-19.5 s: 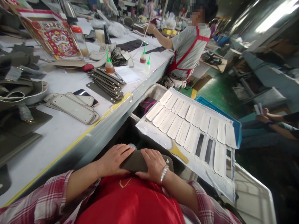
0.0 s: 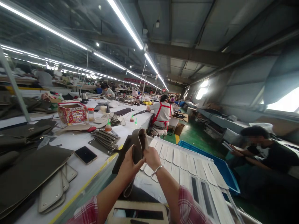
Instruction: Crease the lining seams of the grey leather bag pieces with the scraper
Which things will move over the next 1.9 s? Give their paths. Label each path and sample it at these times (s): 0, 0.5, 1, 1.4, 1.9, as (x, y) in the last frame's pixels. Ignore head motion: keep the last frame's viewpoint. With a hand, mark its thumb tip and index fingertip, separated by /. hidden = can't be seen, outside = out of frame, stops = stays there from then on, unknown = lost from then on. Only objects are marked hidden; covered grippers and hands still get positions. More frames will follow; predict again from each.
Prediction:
grey leather bag body: (134, 152) (143, 167) (165, 180) (161, 187) (167, 191)
left hand: (143, 159)/(133, 147) (139, 161)/(138, 164) unknown
right hand: (145, 149)/(144, 154) (159, 154)/(160, 160) (171, 158)/(168, 158) (170, 172)/(167, 168) (206, 174)/(194, 179)

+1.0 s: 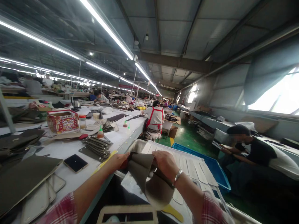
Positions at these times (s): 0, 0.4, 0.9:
grey leather bag body: (149, 177) (146, 184) (153, 188)
right hand: (155, 156)/(153, 157) (153, 168)/(150, 166) (187, 169)/(178, 175)

